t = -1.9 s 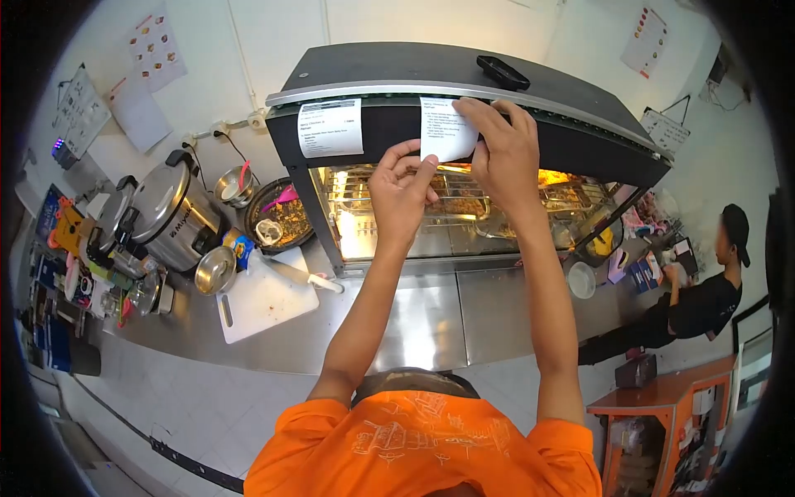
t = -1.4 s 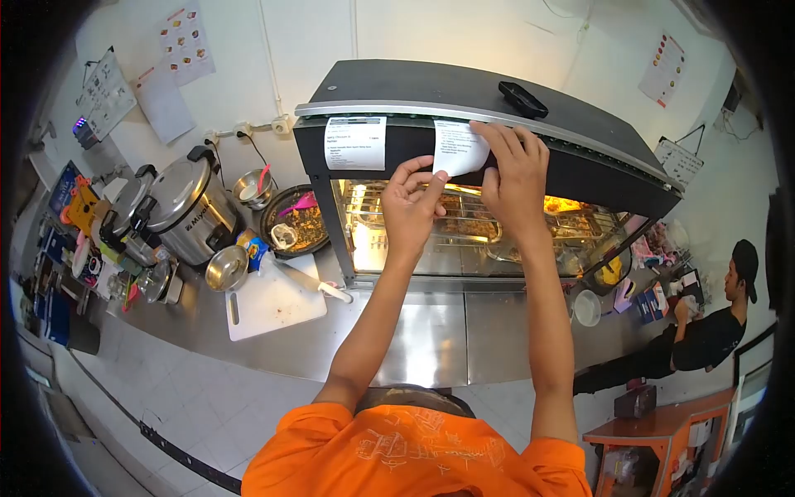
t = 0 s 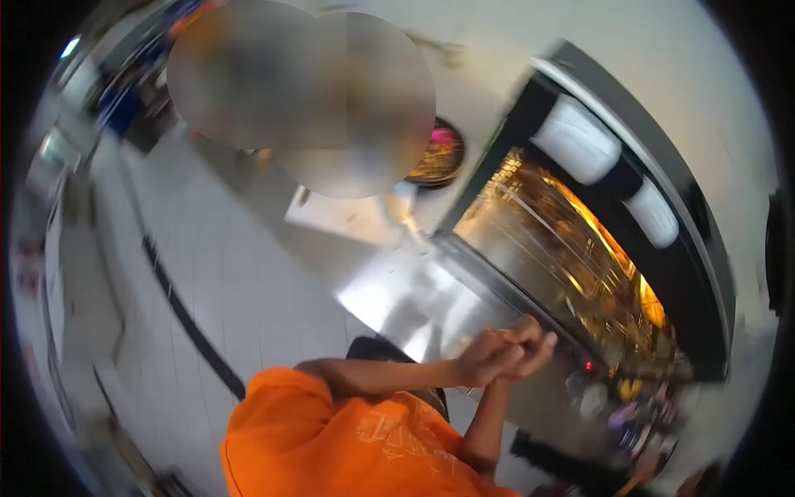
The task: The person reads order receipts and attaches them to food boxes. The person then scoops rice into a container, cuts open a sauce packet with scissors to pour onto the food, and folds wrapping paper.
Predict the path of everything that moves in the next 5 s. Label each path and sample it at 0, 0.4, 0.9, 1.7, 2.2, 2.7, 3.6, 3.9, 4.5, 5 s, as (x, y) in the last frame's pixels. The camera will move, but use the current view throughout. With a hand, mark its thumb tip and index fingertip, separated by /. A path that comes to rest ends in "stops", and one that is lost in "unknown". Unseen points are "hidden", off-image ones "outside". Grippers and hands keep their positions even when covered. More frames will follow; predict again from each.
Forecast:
round steel lid: (246, 122) (246, 122) (246, 122) (246, 122) (246, 122) (254, 124) (241, 140) (247, 139) stops
square steel food pan: (258, 137) (258, 137) (258, 137) (258, 137) (259, 136) (264, 146) (270, 156) stops
small white bowl: hidden hidden hidden hidden hidden (269, 141) (275, 150) (274, 148) (293, 194) (281, 173)
left hand: (519, 348)/(525, 348) (466, 372)/(446, 347) (372, 394)/(340, 331) (207, 272)/(213, 259) (197, 155)/(201, 148) (253, 125)/(250, 122) (232, 145)/(235, 137) (236, 144)/(239, 138) (203, 144)/(205, 146) (140, 198)/(149, 208)
right hand: (552, 333)/(514, 340) (496, 333)/(431, 328) (311, 273)/(266, 305) (178, 206)/(177, 229) (255, 134)/(257, 136) (264, 150)/(268, 153) (267, 150)/(285, 147) (265, 148)/(285, 145) (291, 184)/(302, 198) (272, 169)/(272, 174)

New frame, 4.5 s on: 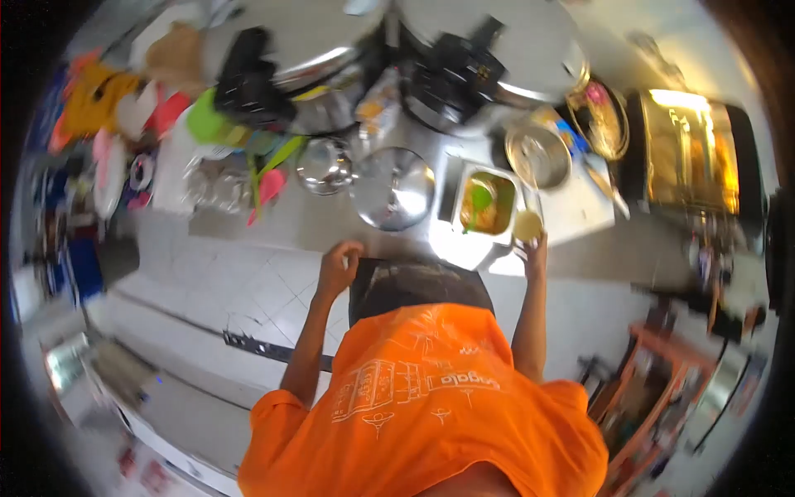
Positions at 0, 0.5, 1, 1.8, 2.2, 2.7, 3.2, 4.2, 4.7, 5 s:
square steel food pan: (486, 203) (486, 203) (484, 213) (276, 253) (204, 241) (191, 212) stops
pink rice scoop: hidden (104, 156) (104, 156) (104, 156) (104, 156) (104, 156) (104, 156) (102, 143) (110, 136) (117, 144)
white rice bucket lid: (110, 178) (110, 178) (110, 178) (110, 178) (110, 178) (110, 178) (110, 178) (114, 178) (103, 161) (97, 151)
left hand: (355, 253)/(357, 252) (409, 414)/(410, 399) unknown
right hand: (544, 226)/(534, 224) (516, 223)/(512, 226) (508, 226)/(509, 234) (300, 262)/(306, 266) (216, 241)/(221, 244) (204, 217)/(207, 218) (203, 217)/(204, 218) (102, 160)/(107, 141) (116, 143)/(119, 134) unknown

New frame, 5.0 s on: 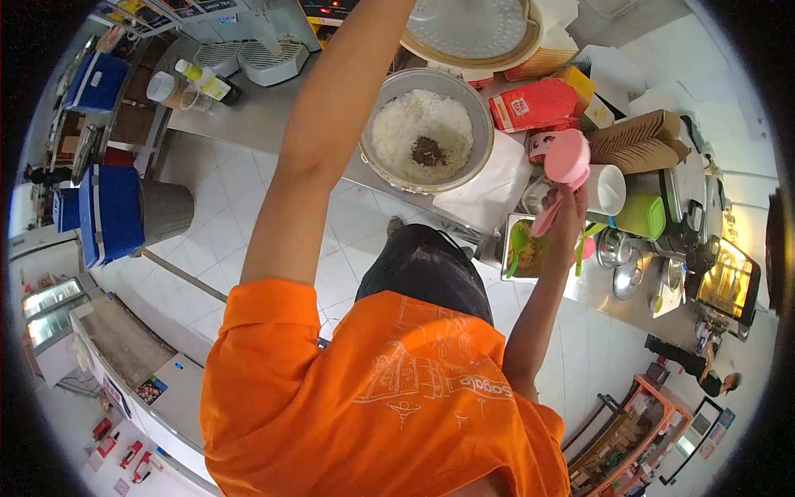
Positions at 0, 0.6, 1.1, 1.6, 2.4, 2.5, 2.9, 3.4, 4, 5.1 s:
pink rice scoop: (550, 121) (442, 100) (438, 101) (440, 147) (412, 141) (412, 143) (412, 148) (427, 136) (418, 160) (551, 223)
white rice bucket lid: (444, 70) (468, 32) stops

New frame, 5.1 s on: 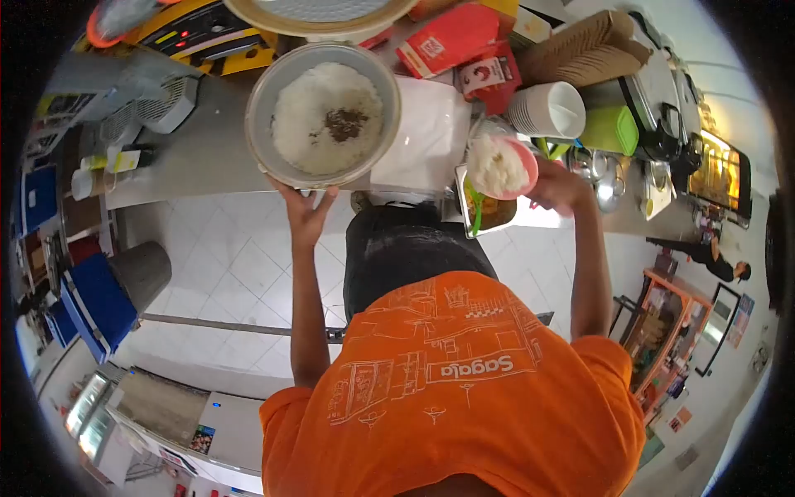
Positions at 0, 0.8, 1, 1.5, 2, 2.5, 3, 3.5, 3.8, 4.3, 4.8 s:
pink rice scoop: (504, 168) (447, 112) (316, 108) (297, 131) (303, 142) (298, 129) (301, 146) (528, 159) (511, 200) (406, 132) (310, 97)
left hand: (337, 186)/(269, 163) (334, 184)/(270, 161) (334, 185)/(261, 164) (324, 188)/(251, 145) (322, 189)/(249, 146) (323, 187)/(252, 144) (325, 188)/(252, 144) (233, 173)/(222, 150) (286, 2)/outside (230, 120)/(220, 107) (219, 109)/(252, 88)
right hand: (517, 188)/(503, 162) (465, 138)/(460, 129) (341, 114)/(340, 104) (318, 134)/(328, 142) (331, 138)/(335, 132) (318, 125)/(330, 128) (334, 137)/(338, 132) (538, 180)/(536, 149) (521, 213)/(533, 198) (430, 162)/(424, 151) (323, 112)/(325, 120)

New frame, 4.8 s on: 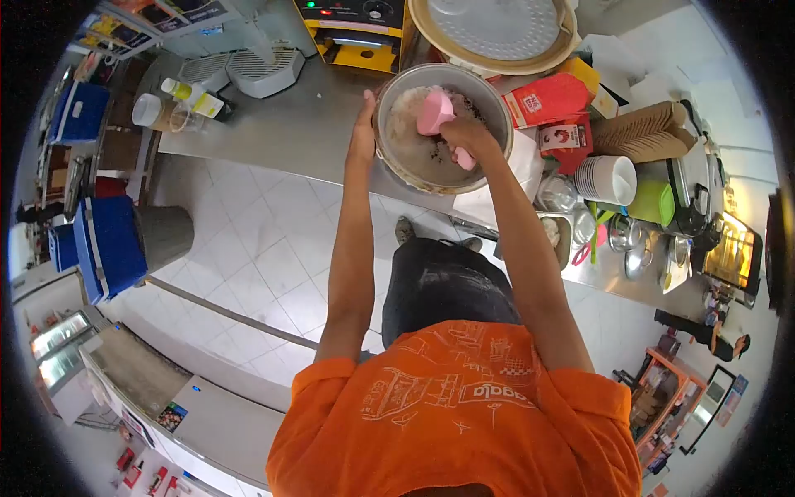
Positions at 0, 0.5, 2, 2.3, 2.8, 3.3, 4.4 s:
pink rice scoop: (435, 112) (410, 115) (414, 139) (415, 120) (592, 200) (588, 256) (489, 122)
white rice bucket lid: (493, 26) (493, 26) (493, 26) (493, 26) (493, 26) (517, 22) (449, 128)
floral rice bucket: (442, 129) (443, 130) (436, 126) (435, 126) (413, 152) stops
left hand: (366, 86)/(391, 82) (360, 88)/(389, 84) (362, 141)/(376, 113) (363, 139)/(373, 113) (328, 154)/(332, 133) (565, 9)/outside (468, 192)/(454, 134)
right hand: (443, 129)/(441, 137) (421, 140)/(422, 146) (434, 151)/(444, 147) (440, 138)/(451, 134) (598, 223)/(592, 206) (586, 269)/(596, 262) (489, 141)/(512, 128)

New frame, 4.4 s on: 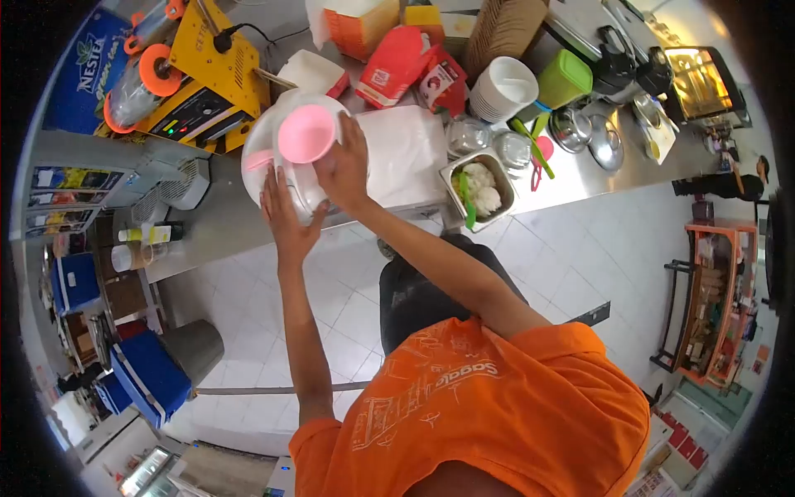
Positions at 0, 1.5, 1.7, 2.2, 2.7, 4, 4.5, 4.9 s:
square steel food pan: (478, 190) (546, 197) (587, 185) (654, 154) (636, 135) hidden hidden hidden
white rice bucket lid: (298, 155) (324, 141) (324, 141) (324, 141) (324, 141) hidden hidden hidden
left hand: (328, 197)/(281, 164) (523, 206)/(520, 203) (565, 188)/(564, 184) (645, 147)/(640, 144) (631, 132)/(627, 134) (723, 177)/(722, 177) (698, 183)/(695, 184) (703, 181)/(700, 181)
right hand: (320, 146)/(329, 122) (580, 289)/(576, 290) (600, 264)/(596, 264) (628, 264)/(623, 264) (639, 268)/(633, 269) (688, 233)/(686, 233) (715, 197)/(714, 197) (725, 175)/(724, 175)

